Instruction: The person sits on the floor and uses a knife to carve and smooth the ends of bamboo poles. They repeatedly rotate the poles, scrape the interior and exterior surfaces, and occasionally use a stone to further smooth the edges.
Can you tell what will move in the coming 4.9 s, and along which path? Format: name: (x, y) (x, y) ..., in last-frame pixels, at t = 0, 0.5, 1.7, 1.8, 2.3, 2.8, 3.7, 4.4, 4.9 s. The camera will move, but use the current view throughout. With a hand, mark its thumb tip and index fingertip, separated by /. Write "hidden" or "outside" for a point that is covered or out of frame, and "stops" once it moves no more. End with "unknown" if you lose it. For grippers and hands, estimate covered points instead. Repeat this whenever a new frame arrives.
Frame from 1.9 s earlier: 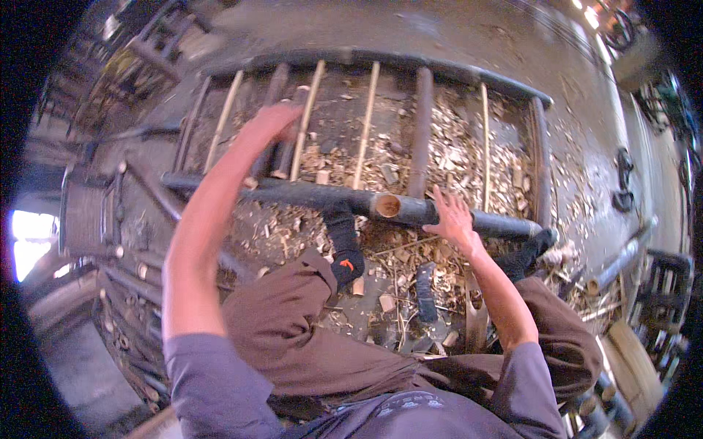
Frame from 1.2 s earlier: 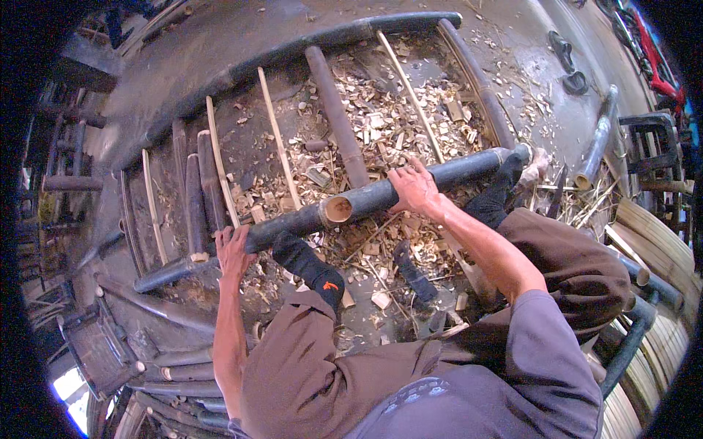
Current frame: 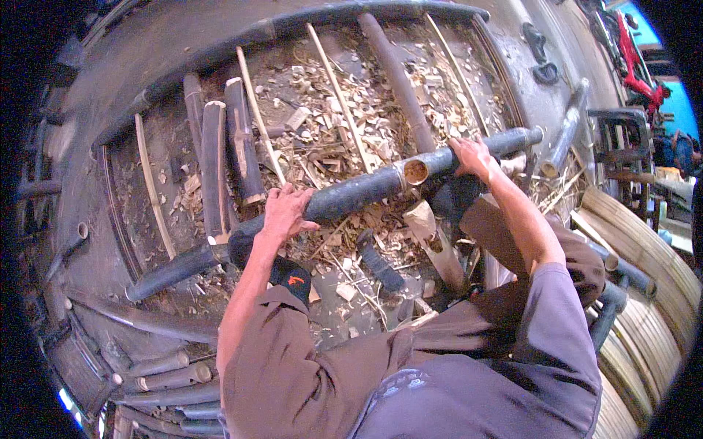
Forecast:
curved knife with black wrapped handle: (379, 262) (379, 262) (396, 215) (395, 213) (390, 235) (319, 247) (345, 254) (351, 290) (351, 290)
left hand: (315, 230)/(311, 195) (299, 179)/(301, 148) (371, 183)/(350, 175) (370, 183)/(350, 177) (322, 171)/(308, 162) (287, 211)/(275, 197) (292, 209)/(277, 198) (290, 222)/(275, 199) (325, 193)/(306, 176)
right hand: (458, 164)/(452, 144) (364, 272)/(371, 245) (384, 201)/(387, 191) (383, 201)/(387, 193) (382, 215)/(384, 209) (303, 227)/(312, 221) (316, 242)/(325, 234) (331, 243)/(326, 238) (400, 167)/(390, 158)

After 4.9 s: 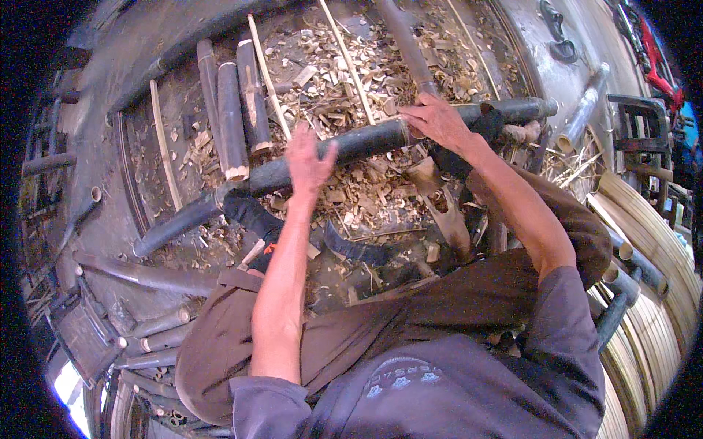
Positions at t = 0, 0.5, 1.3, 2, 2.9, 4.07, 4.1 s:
curved knife with black wrapped handle: (354, 247) (354, 247) (354, 247) (354, 247) (354, 247) (284, 214) (287, 219)
thin bamboo measuring sliver: (376, 123) (388, 129) (378, 128) (286, 162) hidden hidden hidden
left hand: (333, 145)/(315, 127) (380, 159)/(373, 128) (357, 147)/(347, 118) (275, 171)/(268, 161) stops
right hand: (409, 122)/(400, 113) (411, 129)/(409, 125) (410, 129)/(409, 123) (307, 159)/(303, 151) (339, 247)/(328, 219) (275, 192)/(284, 188) (278, 196)/(286, 193)

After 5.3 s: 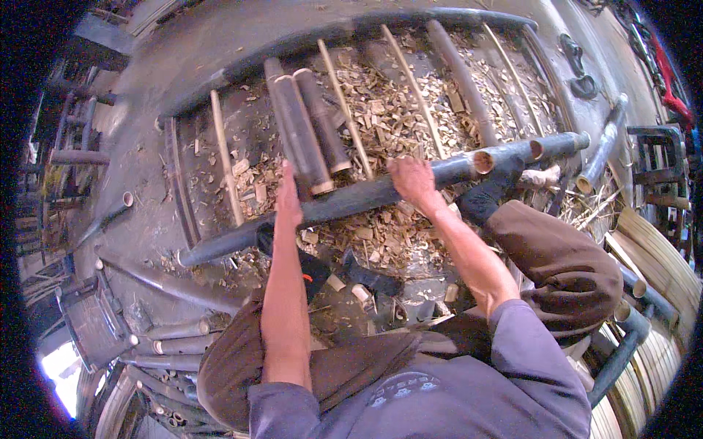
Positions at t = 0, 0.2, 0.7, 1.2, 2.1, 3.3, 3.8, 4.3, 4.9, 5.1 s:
ladder-like bamboo frame: (379, 104) (414, 97) stops
short dark bamboo tube: (303, 133) (303, 133) (303, 133) (303, 133) (357, 108) (303, 149) (288, 155) (283, 148) stops
short dark bamboo tube with pale scar: (322, 119) (322, 119) (322, 119) (322, 119) (414, 106) (278, 133) (327, 136) (246, 133) (284, 76) (309, 96)
curved knife with black wrapped handle: (370, 277) (370, 277) (370, 277) (370, 277) (370, 277) (370, 277) (370, 277) (370, 277) (482, 237) (471, 236)
left hand: (286, 164)/(294, 166) (326, 151)/(339, 153) (344, 166)/(327, 164) (340, 173)/(323, 167) (389, 163)/(354, 142) (266, 159)/(294, 124) (310, 117)/(321, 118) (240, 131)/(237, 122) (316, 79)/(304, 63) (345, 106)/(327, 95)
right hand: (392, 168)/(394, 166) (428, 168)/(431, 161) (427, 164)/(428, 160) (422, 168)/(424, 163) (458, 142)/(442, 139) (325, 207)/(329, 184) (434, 200)/(431, 195) (370, 288)/(365, 261) (473, 236)/(478, 215) (464, 234)/(466, 217)

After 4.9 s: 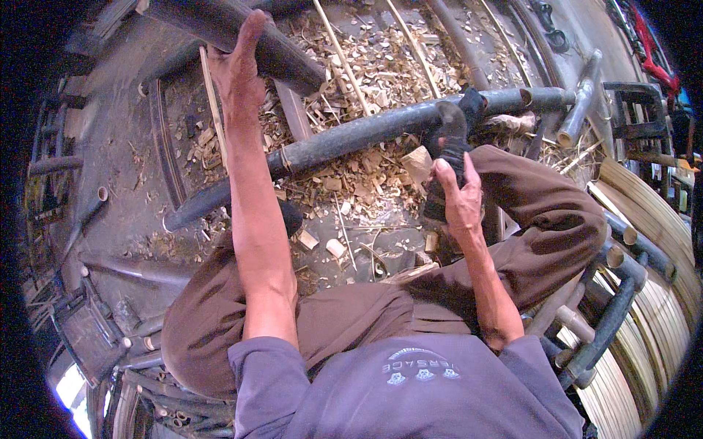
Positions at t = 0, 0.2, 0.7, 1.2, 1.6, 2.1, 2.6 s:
short dark bamboo tube with pale scar: (236, 35) (261, 51) (305, 69) (321, 72) (318, 74) (329, 54) (261, 78)
curved knife with black wrapped handle: (448, 162) (438, 167) (411, 180) (401, 189) (346, 194) (383, 205) (388, 226)
left hand: (260, 23)/(251, 15) (291, 46)/(275, 41) (340, 87)/(326, 74) (352, 94)/(333, 77) (348, 88)/(327, 75) (354, 110)/(332, 106) (284, 95)/(251, 94)
right hand: (439, 166)/(443, 147) (431, 169)/(432, 153) (402, 174)/(408, 162) (390, 182)/(396, 173) (333, 179)/(337, 175) (376, 196)/(381, 200) (380, 209)/(385, 213)

